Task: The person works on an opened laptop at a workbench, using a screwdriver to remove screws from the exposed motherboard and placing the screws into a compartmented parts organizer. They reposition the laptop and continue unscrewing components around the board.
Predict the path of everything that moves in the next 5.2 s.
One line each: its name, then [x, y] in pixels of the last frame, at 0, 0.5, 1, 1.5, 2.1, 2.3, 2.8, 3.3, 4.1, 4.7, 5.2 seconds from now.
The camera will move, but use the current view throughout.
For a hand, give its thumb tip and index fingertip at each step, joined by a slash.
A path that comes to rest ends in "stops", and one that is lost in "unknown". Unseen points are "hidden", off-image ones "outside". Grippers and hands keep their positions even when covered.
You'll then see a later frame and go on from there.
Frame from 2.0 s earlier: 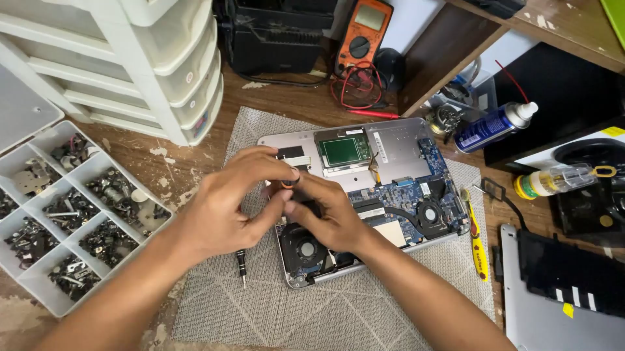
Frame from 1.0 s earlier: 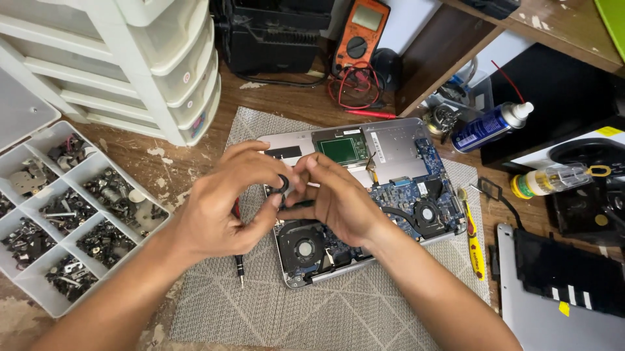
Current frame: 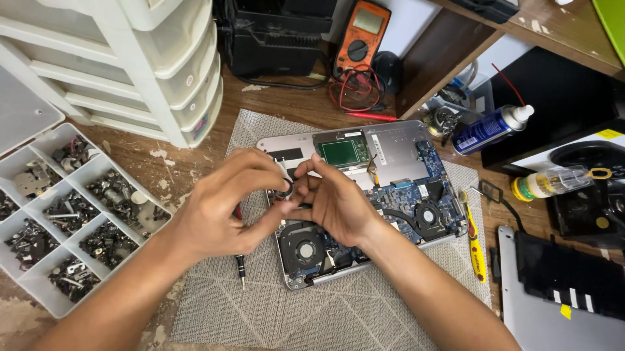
orange and black screwdriver: [283, 191] [283, 190] [282, 189] [279, 188] [281, 188] [278, 187] [254, 179] [249, 171] [244, 174] [243, 174] [187, 175]
left hand: [292, 203]/[285, 189] [292, 205]/[285, 186] [287, 204]/[286, 183] [294, 207]/[276, 184] [291, 198]/[283, 188] [286, 193]/[276, 184] [259, 172]/[235, 159] [250, 160]/[225, 147] [251, 162]/[244, 136] [258, 173]/[248, 140] [170, 176]/[171, 159]
right hand: [316, 156]/[298, 175] [315, 155]/[297, 177] [316, 157]/[300, 177] [317, 156]/[299, 179] [317, 156]/[299, 178] [318, 154]/[300, 177] [279, 215]/[275, 203] [276, 211]/[275, 209] [282, 205]/[282, 200] [285, 204]/[283, 199] [261, 220]/[258, 214]

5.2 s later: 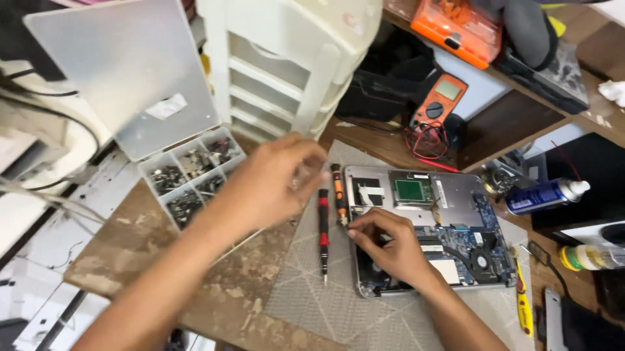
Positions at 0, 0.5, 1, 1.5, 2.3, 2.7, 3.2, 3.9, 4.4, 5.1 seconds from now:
orange and black screwdriver: [339, 193] [339, 193] [325, 189] [328, 195] [343, 212] [342, 222] [339, 223] [333, 225] [322, 224] [327, 220]
clear compartmented parts organizer: [195, 185] [220, 208] [220, 211] [248, 225] [270, 204] stops
left hand: [318, 181]/[321, 169] [240, 178]/[251, 169] [254, 177]/[254, 175] [274, 189]/[273, 183] [280, 222]/[266, 226] [282, 256]/[262, 243] [281, 259]/[265, 244] [279, 247]/[256, 241] [276, 253]/[256, 245] [282, 252]/[256, 243]
right hand: [351, 231]/[350, 225] [280, 213]/[275, 199] [331, 215]/[336, 205] [317, 207]/[320, 195] [331, 221]/[338, 213] [329, 230]/[338, 220] [326, 231]/[336, 221] [316, 234]/[327, 228] [305, 232]/[316, 225] [313, 226]/[325, 221]

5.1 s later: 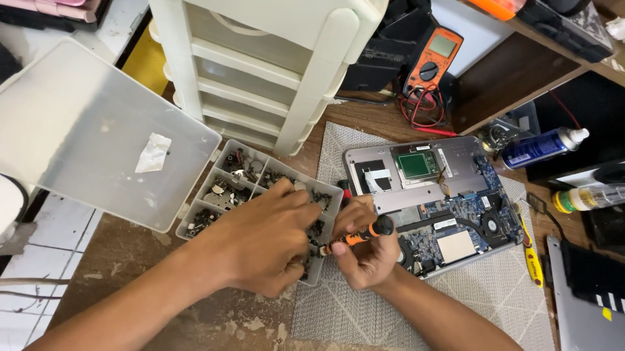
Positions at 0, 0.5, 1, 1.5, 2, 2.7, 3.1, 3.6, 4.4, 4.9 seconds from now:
orange and black screwdriver: [355, 238] [358, 237] [357, 238] [351, 237] [341, 247] [333, 257] [326, 279] [369, 208] [369, 186] [371, 184]
left hand: [300, 273]/[267, 269] [293, 268]/[267, 262] [300, 274]/[274, 264] [291, 261]/[262, 253] [288, 252]/[263, 256] [297, 240]/[280, 239] [294, 237]/[283, 235] [302, 238]/[294, 236] [329, 230]/[325, 218] [328, 228]/[330, 221]
right hand: [335, 243]/[347, 234] [337, 243]/[350, 233] [337, 243]/[349, 233] [330, 244]/[340, 235] [318, 246]/[330, 250] [313, 254]/[327, 256] [306, 266]/[320, 270] [353, 214]/[360, 211] [366, 184]/[367, 183] [368, 182]/[367, 182]

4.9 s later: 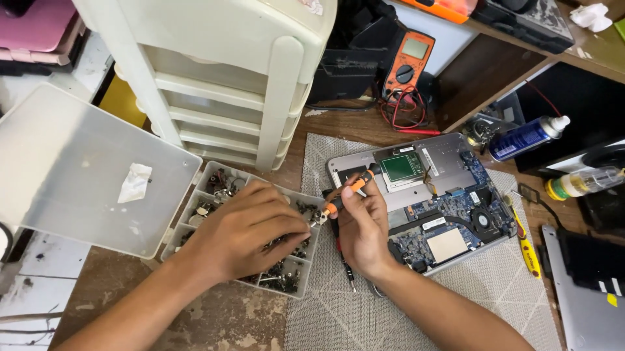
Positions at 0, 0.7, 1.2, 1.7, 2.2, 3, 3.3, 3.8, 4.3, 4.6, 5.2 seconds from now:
orange and black screwdriver: [349, 192] [356, 192] [356, 192] [427, 191] [399, 205] [393, 209] [390, 212] [381, 221] [383, 218] [389, 218] [389, 221]
left hand: [308, 240]/[309, 233] [304, 234]/[304, 230] [301, 227]/[307, 224] [336, 243]/[347, 214] [332, 234]/[347, 223] [333, 236]/[349, 221] [336, 239]/[352, 222] [335, 235]/[345, 219] [336, 236]/[349, 220] [334, 238]/[356, 219] [334, 235]/[350, 221]
right hand: [345, 191]/[346, 190] [351, 194]/[355, 188] [354, 192]/[361, 180] [415, 198]/[427, 182] [386, 220]/[422, 186] [375, 223]/[411, 192] [374, 227]/[407, 194] [359, 236]/[395, 219] [364, 238]/[395, 229] [375, 230]/[406, 219] [378, 232]/[403, 218]

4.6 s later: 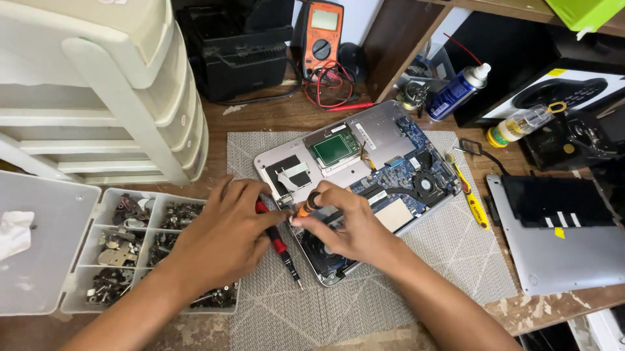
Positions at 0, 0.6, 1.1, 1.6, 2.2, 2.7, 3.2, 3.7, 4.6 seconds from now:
right hand: [298, 223]/[319, 207] [297, 225]/[308, 208] [299, 224]/[306, 203] [289, 231]/[307, 210] [284, 227]/[307, 198] [300, 214]/[309, 196] [303, 215]/[314, 195] [306, 216]/[317, 196] [282, 227]/[295, 211]

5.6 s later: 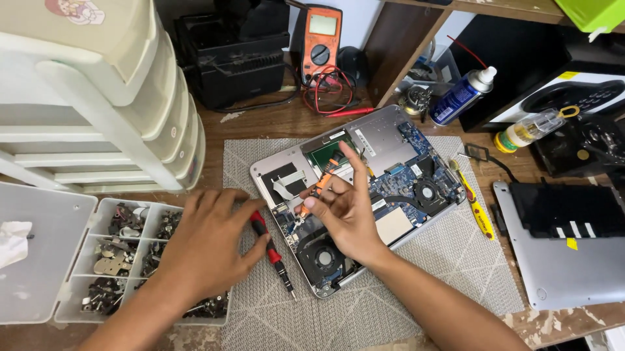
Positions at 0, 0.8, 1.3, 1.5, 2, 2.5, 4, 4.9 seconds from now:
orange and black screwdriver: [318, 187] [303, 197] [411, 176] [461, 170] [465, 167] [469, 169] [463, 173] [463, 173]
red and black screwdriver: [271, 252] [271, 252] [280, 231] [271, 229] [278, 212] [278, 219] [278, 199] [285, 201]
yellow-handled brush: [474, 202] [474, 202] [474, 202] [469, 207] [459, 221] [472, 219] [485, 222] [485, 222]
left hand: [271, 239]/[262, 203] [260, 217]/[256, 213] [266, 187]/[278, 177] [265, 179]/[279, 170] [245, 166]/[256, 151] [250, 191]/[253, 179] [281, 199]/[277, 183] [284, 206]/[287, 186]
right hand: [308, 202]/[343, 145] [301, 213]/[316, 164] [396, 187]/[392, 154] [455, 180]/[449, 159] [462, 177]/[459, 161] [458, 174]/[465, 159] [278, 226]/[276, 221] [286, 222]/[279, 215]

